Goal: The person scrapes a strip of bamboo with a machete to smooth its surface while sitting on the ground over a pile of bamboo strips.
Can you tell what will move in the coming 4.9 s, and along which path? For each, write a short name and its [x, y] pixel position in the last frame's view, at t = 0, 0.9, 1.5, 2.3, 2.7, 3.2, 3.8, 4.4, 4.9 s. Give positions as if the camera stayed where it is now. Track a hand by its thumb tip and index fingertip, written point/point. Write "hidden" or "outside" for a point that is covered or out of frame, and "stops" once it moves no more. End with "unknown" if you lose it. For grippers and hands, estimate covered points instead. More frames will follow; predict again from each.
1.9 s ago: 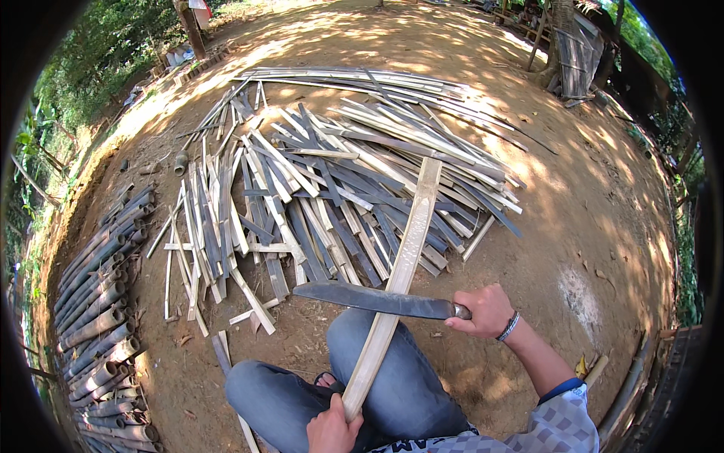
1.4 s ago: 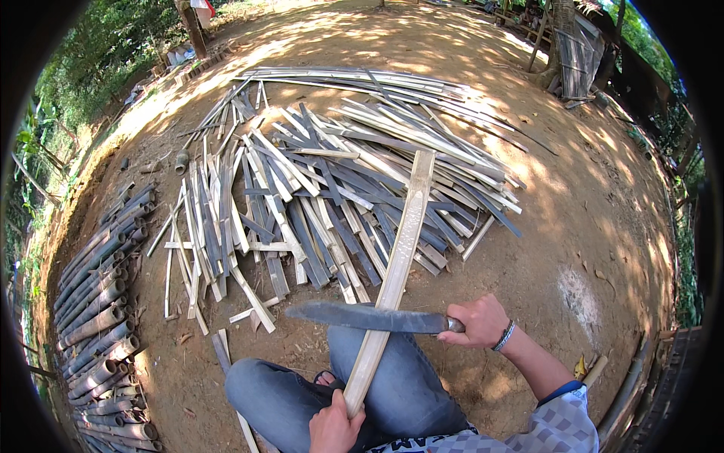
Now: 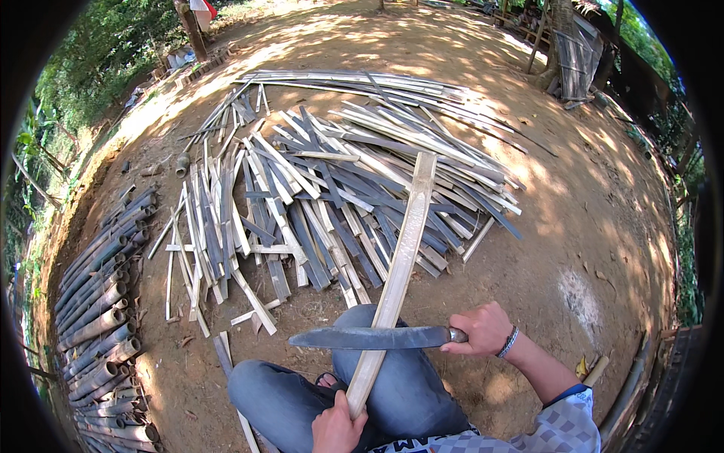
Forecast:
machete: [381, 337] [392, 286] [388, 298] [391, 288] [394, 288] [391, 315] [403, 257] [399, 289] [407, 250]
left hand: [365, 408]/[344, 405] [366, 408]/[345, 403] [367, 408]/[345, 401] [366, 409]/[341, 396] [365, 410]/[341, 396] [363, 413]/[333, 385] stops
right hand: [440, 348]/[464, 330] [449, 311]/[471, 300] [445, 324]/[466, 309] [447, 323]/[467, 311] [446, 320]/[467, 307] [449, 327]/[471, 312] [455, 294]/[474, 284] [456, 303]/[475, 291] [458, 281]/[476, 274]

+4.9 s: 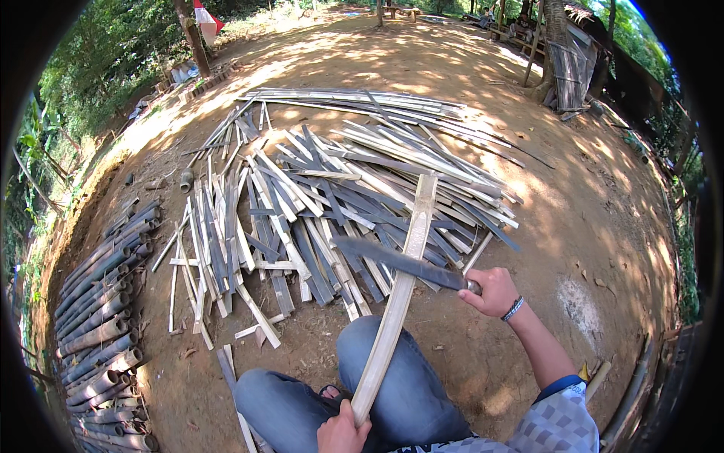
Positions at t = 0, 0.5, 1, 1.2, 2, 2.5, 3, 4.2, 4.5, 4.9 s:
machete: [408, 265] [414, 248] [415, 251] [418, 245] [434, 220] [421, 240] [439, 203] [430, 226] [441, 212] [418, 248]
right hand: [458, 293]/[475, 286] [459, 284]/[475, 277] [462, 288]/[479, 283] [463, 279]/[478, 275] [467, 260]/[480, 262] [468, 267]/[482, 262] [471, 240]/[486, 247] [467, 259]/[486, 262] [473, 247]/[491, 249] [468, 265]/[487, 265]

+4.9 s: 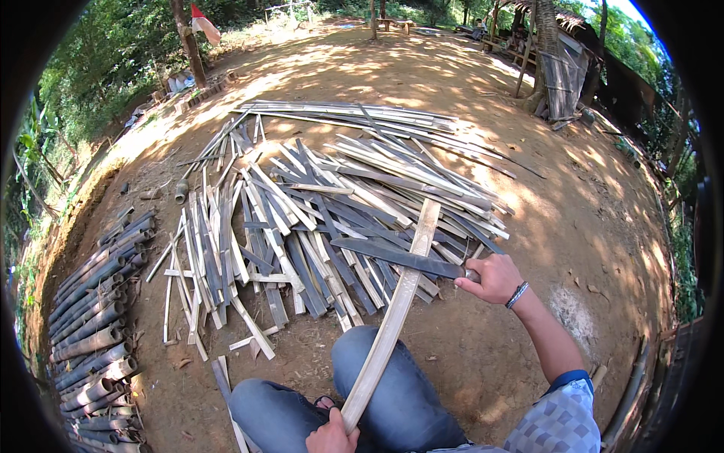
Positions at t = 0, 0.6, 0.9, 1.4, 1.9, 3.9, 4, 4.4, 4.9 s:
long bamboo strip: [395, 317] [397, 317] [398, 316] [397, 317] [400, 320] [314, 400] [314, 400] [335, 397] [338, 396]
machete: [408, 259] [422, 237] [425, 233] [406, 256] [418, 255] [345, 289] [344, 290] [337, 299] [342, 298]
left hand: [355, 430]/[332, 406] [356, 429]/[332, 407] [358, 428]/[335, 408] [354, 428]/[335, 415] [354, 427]/[334, 410] [292, 437]/[281, 433] [293, 438]/[282, 433] [324, 446]/[305, 448] outside/[294, 449]
right hand: [457, 275]/[476, 274] [458, 266]/[476, 267] [459, 265]/[477, 268] [452, 278]/[474, 275] [466, 276]/[483, 281] [357, 308]/[355, 328] [357, 309]/[355, 328] [353, 322]/[352, 334] [357, 324]/[353, 332]

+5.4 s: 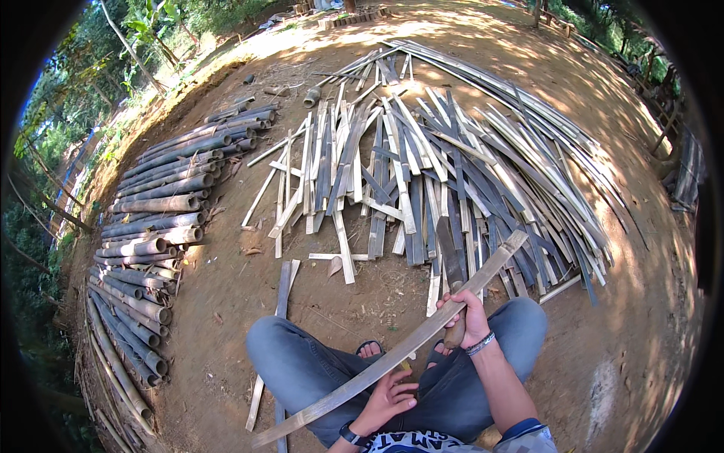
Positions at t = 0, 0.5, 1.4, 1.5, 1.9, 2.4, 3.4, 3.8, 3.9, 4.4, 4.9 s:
long bamboo strip: [402, 351] [383, 356] [260, 274] [263, 274] [251, 279] [254, 279] [265, 250] [264, 274] [266, 276] [271, 278] [274, 281]
machete: [451, 268] [430, 287] [424, 294] [438, 285] [440, 280] [436, 276] [429, 279] [336, 285] [305, 298] [342, 287] [366, 286]
left hand: [412, 404]/[399, 366] [370, 376]/[358, 343] [206, 277]/[224, 281] [208, 279]/[226, 282] [212, 276]/[235, 279] [222, 269]/[242, 274] [214, 235]/[226, 215] [154, 277]/[186, 248] [153, 279]/[189, 255] [148, 279]/[186, 262] [146, 283]/[184, 264]
right hand: [454, 294]/[449, 299] [439, 286]/[427, 314] [416, 327]/[429, 327] [422, 318]/[432, 321] [426, 314]/[435, 318] [422, 318]/[431, 323] [412, 313]/[422, 319] [349, 346]/[361, 348] [330, 350]/[342, 353] [362, 328]/[363, 342] [370, 322]/[368, 339]

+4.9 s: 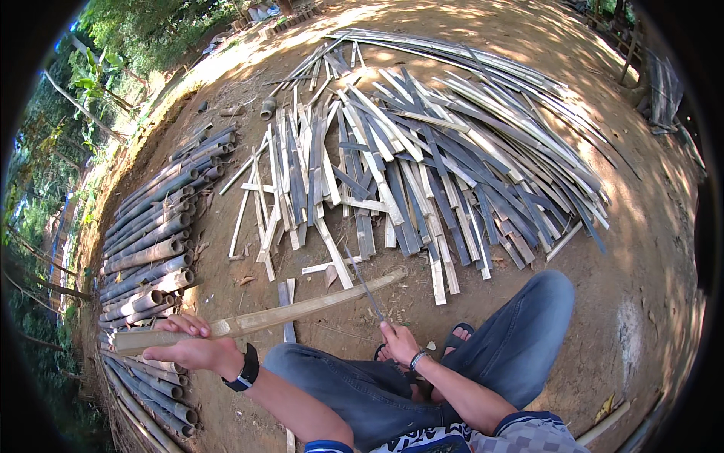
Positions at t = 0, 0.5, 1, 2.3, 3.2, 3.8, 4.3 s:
long bamboo strip: [267, 318] [268, 318] [272, 316] [276, 316] [276, 316] stops
machete: [368, 290] [366, 293] [376, 287] [382, 289] [390, 284] [397, 283] [397, 283]
right hand: [380, 326]/[383, 342] [389, 317]/[392, 336] [389, 317]/[394, 333] [395, 314]/[398, 331] [400, 310]/[403, 326] stops

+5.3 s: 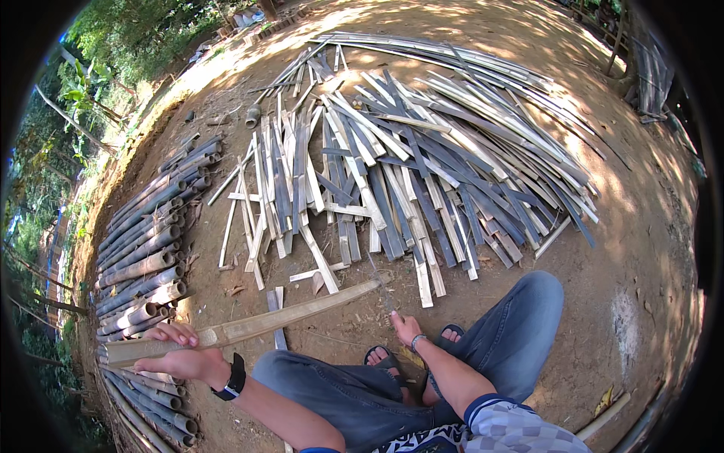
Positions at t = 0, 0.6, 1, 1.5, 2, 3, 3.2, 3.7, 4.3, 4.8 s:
long bamboo strip: [258, 324] [254, 327] [262, 319] [252, 314] [233, 253] [218, 196] [219, 198] [212, 214] stops
machete: [382, 288] [384, 287] [394, 284] [376, 274] [373, 250] [349, 241] stops
left hand: [133, 366]/[161, 335] [135, 367]/[163, 335] [135, 363]/[165, 330] [126, 349]/[159, 320] [124, 279]/[164, 259] [162, 180]/[205, 178] [164, 180]/[206, 178] [154, 198]/[198, 192] [154, 193]/[199, 188] [149, 195]/[194, 190]
right hand: [394, 310]/[399, 328] [396, 310]/[401, 325] [398, 308]/[404, 322] [388, 302]/[400, 309] [407, 312]/[412, 291] [464, 341]/[448, 337] [454, 325]/[449, 321] [443, 316]/[456, 312] [432, 311]/[444, 304] [434, 327]/[436, 319]

